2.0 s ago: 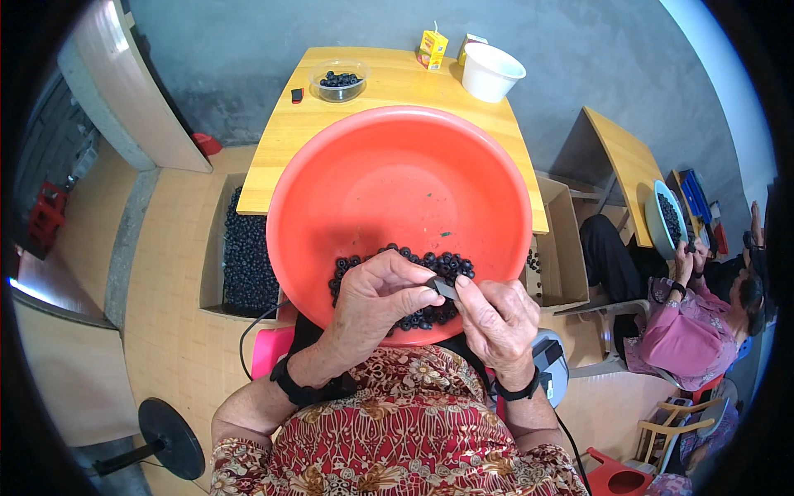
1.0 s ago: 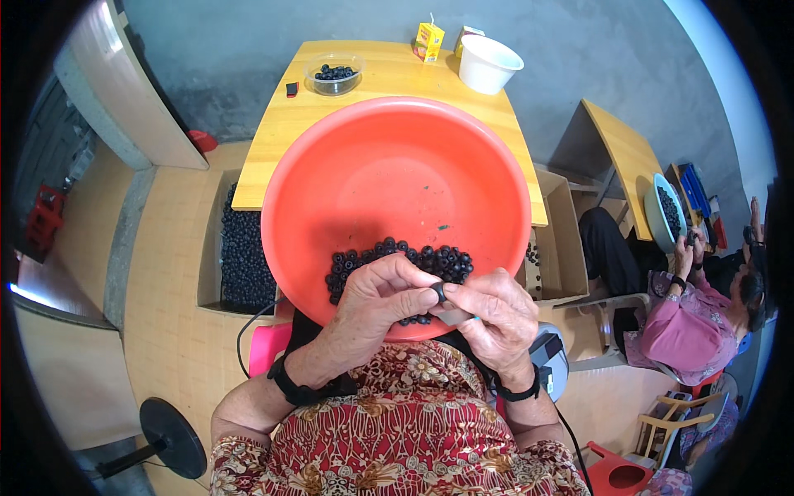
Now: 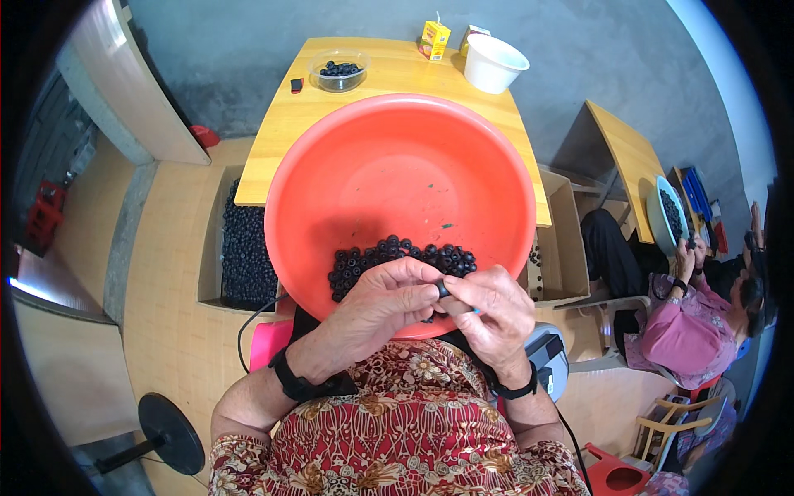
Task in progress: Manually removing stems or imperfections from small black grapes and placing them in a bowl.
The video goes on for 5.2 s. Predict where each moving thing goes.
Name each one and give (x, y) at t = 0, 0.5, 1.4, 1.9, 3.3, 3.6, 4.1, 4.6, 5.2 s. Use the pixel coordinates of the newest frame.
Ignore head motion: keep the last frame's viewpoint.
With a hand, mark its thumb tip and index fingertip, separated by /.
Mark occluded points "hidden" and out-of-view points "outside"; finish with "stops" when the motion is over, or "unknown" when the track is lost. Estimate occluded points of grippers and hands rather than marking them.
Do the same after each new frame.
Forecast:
small knife with blue handle: (459, 306) (465, 300) (455, 271) hidden (520, 236) (511, 238) (494, 286) (476, 315) (474, 301)
small black grape: (442, 289) (440, 288) (424, 282) hidden hidden hidden hidden hidden hidden
left hand: (428, 288)/(435, 279) (424, 289)/(430, 278) (410, 285)/(415, 273) (216, 229)/(207, 201) (450, 278)/(461, 261) (445, 268)/(449, 253) (457, 286)/(464, 266) (452, 295)/(462, 278) (445, 289)/(453, 274)
right hand: (450, 305)/(451, 278) (456, 304)/(459, 268) (460, 279)/(464, 251) (505, 258)/(508, 238) (521, 249)/(523, 233) (514, 252)/(515, 237) (473, 292)/(485, 263) (474, 308)/(472, 280) (468, 309)/(478, 278)

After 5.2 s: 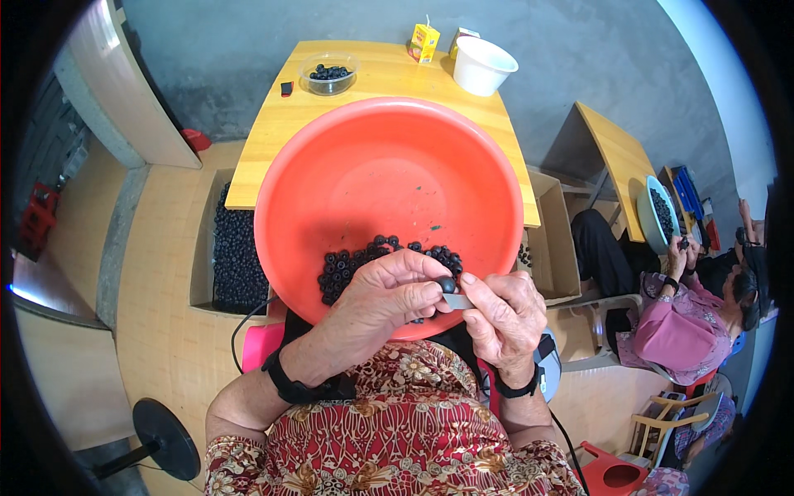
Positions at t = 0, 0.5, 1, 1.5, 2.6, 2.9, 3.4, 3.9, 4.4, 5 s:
small knife with blue handle: (462, 301) (459, 296) (482, 275) (454, 307) (500, 279) (511, 278) (480, 280) (454, 298) (449, 321) (445, 295)
small black grape: (445, 284) (443, 287) (446, 304) (442, 287) hidden hidden hidden hidden hidden hidden
small black grape: hidden hidden hidden hidden hidden hidden (403, 270) (438, 282) stops
left hand: (433, 290)/(441, 275) (426, 287)/(432, 280) (431, 310)/(437, 306) (426, 288)/(426, 280) (286, 265)/(291, 247) (386, 279)/(386, 268) (396, 278)/(389, 265) (421, 286)/(428, 274) (426, 287)/(436, 278) (420, 289)/(424, 280)
right hand: (456, 309)/(466, 279) (458, 303)/(465, 274) (477, 284)/(488, 261) (445, 305)/(453, 279) (484, 275)/(493, 265) (493, 271)/(503, 261) (465, 280)/(470, 267) (440, 299)/(449, 273) (446, 312)/(452, 284) (442, 309)/(454, 281)

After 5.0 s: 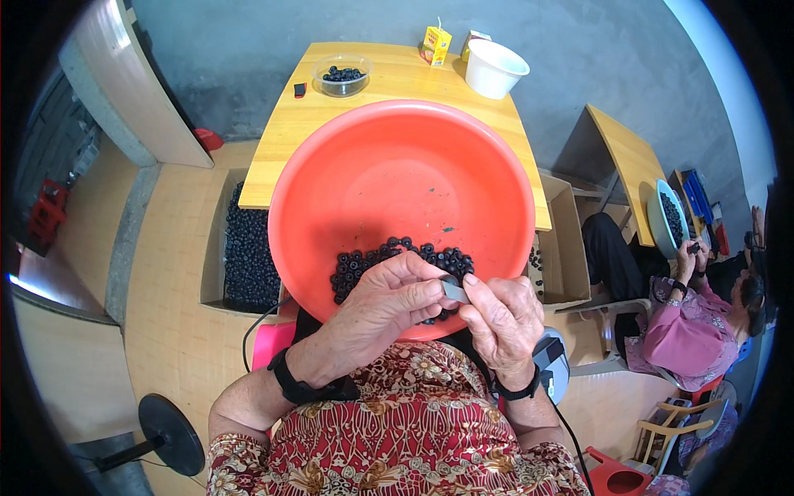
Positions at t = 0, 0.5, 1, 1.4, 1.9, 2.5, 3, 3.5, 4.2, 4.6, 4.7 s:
small knife with blue handle: (458, 294) (453, 292) (494, 268) (473, 289) (466, 294) (437, 306) (445, 294) (446, 294) (443, 292) (450, 256) (474, 264)
small black grape: (449, 281) (443, 282) (440, 283) (447, 291) (443, 283) (436, 282) (436, 282) (435, 281) (432, 281) (442, 309) (433, 285)
left hand: (433, 287)/(437, 279) (434, 287)/(433, 279) (427, 282)/(431, 273) (426, 281)/(437, 280) (432, 289)/(436, 275) (419, 284)/(429, 273) (421, 286)/(429, 277) (419, 283)/(428, 279) (416, 282)/(423, 280) (423, 297)/(427, 294) (422, 288)/(426, 286)
right hand: (454, 308)/(467, 280) (452, 301)/(464, 275) (472, 271)/(486, 243) (449, 307)/(451, 278) (443, 296)/(453, 273) (441, 316)/(442, 288) (451, 304)/(452, 283) (453, 302)/(454, 283) (453, 298)/(451, 281) (469, 274)/(467, 257) (469, 273)/(480, 250)

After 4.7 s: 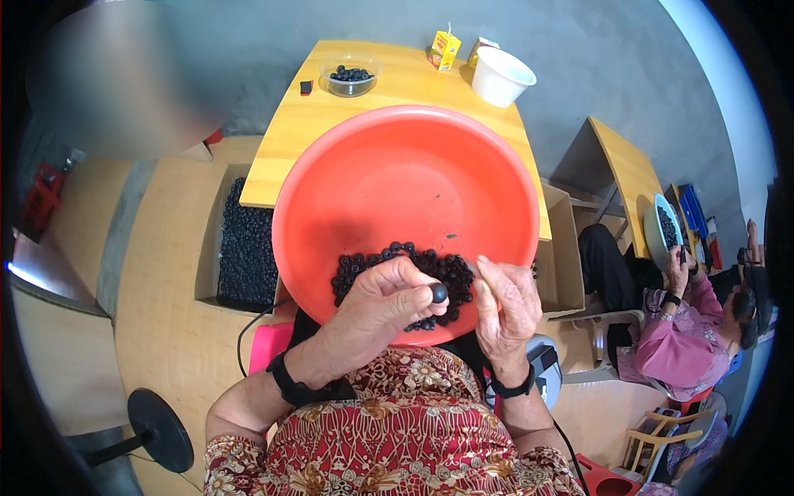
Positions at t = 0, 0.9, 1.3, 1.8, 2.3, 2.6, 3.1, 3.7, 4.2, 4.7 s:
small knife with blue handle: (478, 273) (464, 301) (483, 293) (518, 280) (500, 283) (500, 290) (465, 315) (454, 309) (456, 300) (482, 280)
small black grape: (438, 293) (295, 234) hidden hidden hidden hidden hidden hidden hidden hidden
small black grape: hidden hidden hidden hidden (425, 269) (438, 281) (450, 292) stops
left hand: (427, 295)/(431, 293) (287, 236)/(284, 224) (206, 226)/(201, 206) (397, 276)/(402, 264) (423, 275)/(425, 261) (429, 284)/(437, 269) (440, 294)/(448, 283) (434, 291)/(440, 276) (433, 293)/(437, 284) (437, 303)/(439, 292)
right hand: (472, 281)/(484, 259) (457, 299)/(458, 274) (471, 290)/(469, 266) (501, 272)/(504, 256) (486, 278)/(488, 258) (484, 289)/(488, 275) (453, 319)/(462, 284) (455, 316)/(462, 289) (457, 308)/(465, 282) (469, 293)/(486, 267)

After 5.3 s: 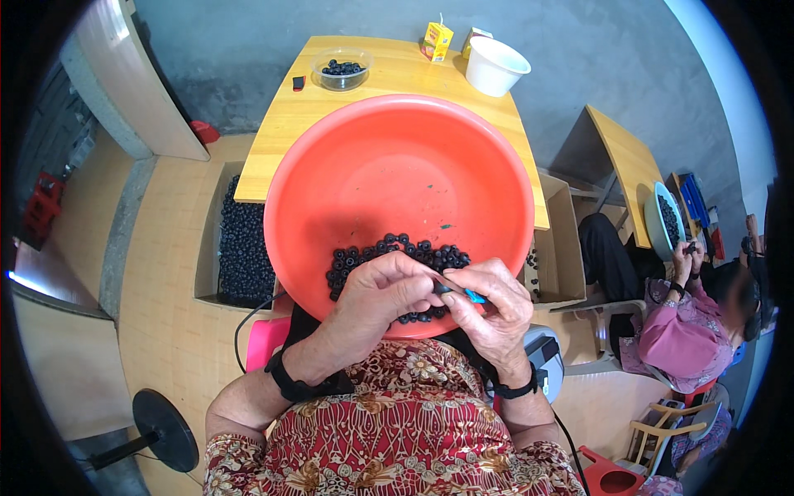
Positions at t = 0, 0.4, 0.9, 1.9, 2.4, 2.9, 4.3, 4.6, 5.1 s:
small knife with blue handle: (463, 291) (458, 299) (435, 308) (439, 300) (460, 276) (434, 304) (441, 277) (500, 236) (501, 237)
small black grape: (440, 288) (436, 289) (429, 279) (430, 283) (431, 282) (432, 283) (428, 277) (446, 221) (443, 212)
left hand: (425, 285)/(429, 273) (419, 287)/(432, 278) (415, 282)/(425, 268) (412, 282)/(427, 272) (415, 281)/(427, 269) (414, 284)/(426, 274) (412, 277)/(420, 268) (433, 221)/(448, 212) (437, 205)/(449, 202)
right hand: (447, 295)/(451, 272) (445, 304)/(445, 278) (438, 313)/(441, 283) (446, 309)/(448, 286) (459, 292)/(466, 264) (441, 308)/(440, 282) (445, 284)/(453, 258) (511, 231)/(490, 228) (513, 232)/(490, 229)

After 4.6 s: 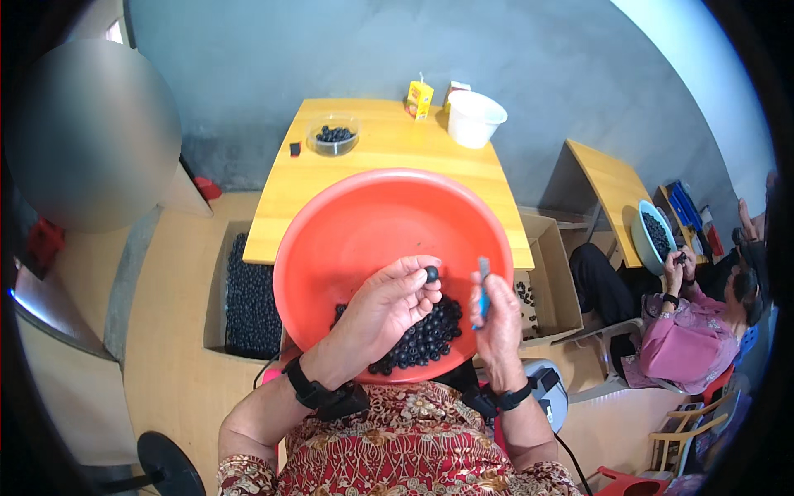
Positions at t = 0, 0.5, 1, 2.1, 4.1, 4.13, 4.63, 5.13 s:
small knife with blue handle: (484, 280) (483, 281) (487, 280) (491, 286) (462, 334) (462, 335) (451, 350) (439, 339)
small black grape: (429, 274) (427, 266) (295, 286) hidden hidden hidden hidden hidden
left hand: (418, 275)/(431, 266) (420, 261)/(431, 257) (284, 281)/(298, 275) (402, 324)/(401, 312) (425, 333)/(438, 322) (424, 333)/(436, 322) (424, 336)/(433, 325) (419, 334)/(427, 323)
right hand: (493, 275)/(474, 274) (494, 276)/(474, 276) (496, 276)/(479, 275) (498, 280)/(482, 278) (442, 339)/(446, 320) (442, 339)/(445, 321) (444, 346)/(439, 330) (445, 347)/(444, 327)

